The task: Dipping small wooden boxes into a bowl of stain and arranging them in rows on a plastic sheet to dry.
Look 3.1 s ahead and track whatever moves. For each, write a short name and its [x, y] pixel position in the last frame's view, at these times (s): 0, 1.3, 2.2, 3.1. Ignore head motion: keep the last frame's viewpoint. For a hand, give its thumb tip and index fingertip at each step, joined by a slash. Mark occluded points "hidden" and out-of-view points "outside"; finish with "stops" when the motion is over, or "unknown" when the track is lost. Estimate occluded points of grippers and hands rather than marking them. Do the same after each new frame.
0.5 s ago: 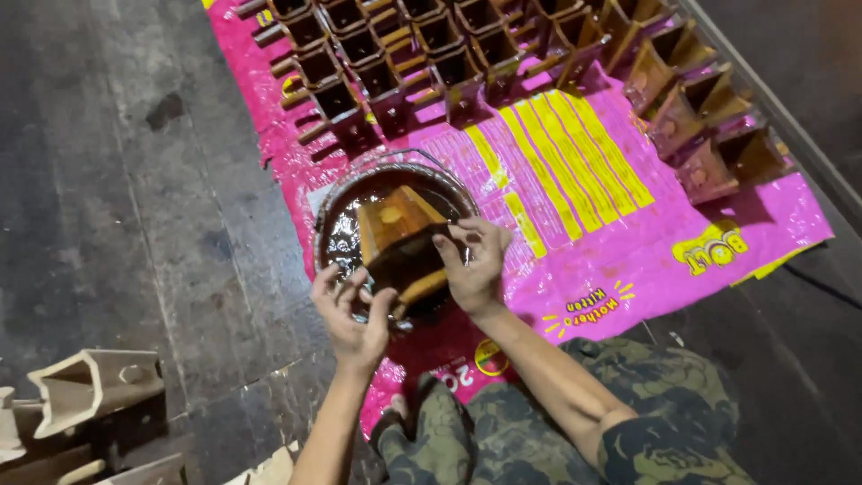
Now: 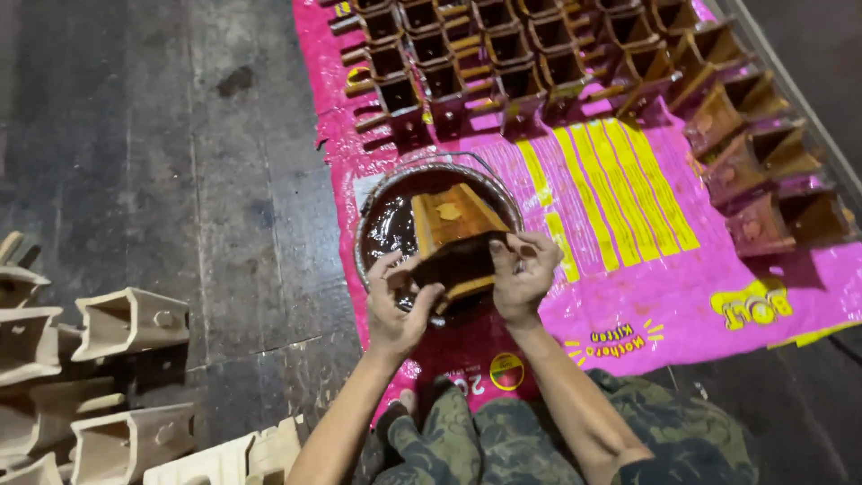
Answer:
stained wooden box: [461, 242] [460, 247] [456, 246] [443, 238]
left hand: [434, 283]/[398, 255] [433, 287]/[400, 259] [433, 282]/[390, 250] [418, 275]/[373, 242]
right hand: [494, 244]/[520, 237] [493, 247]/[516, 243] [489, 240]/[516, 229] [469, 238]/[494, 225]

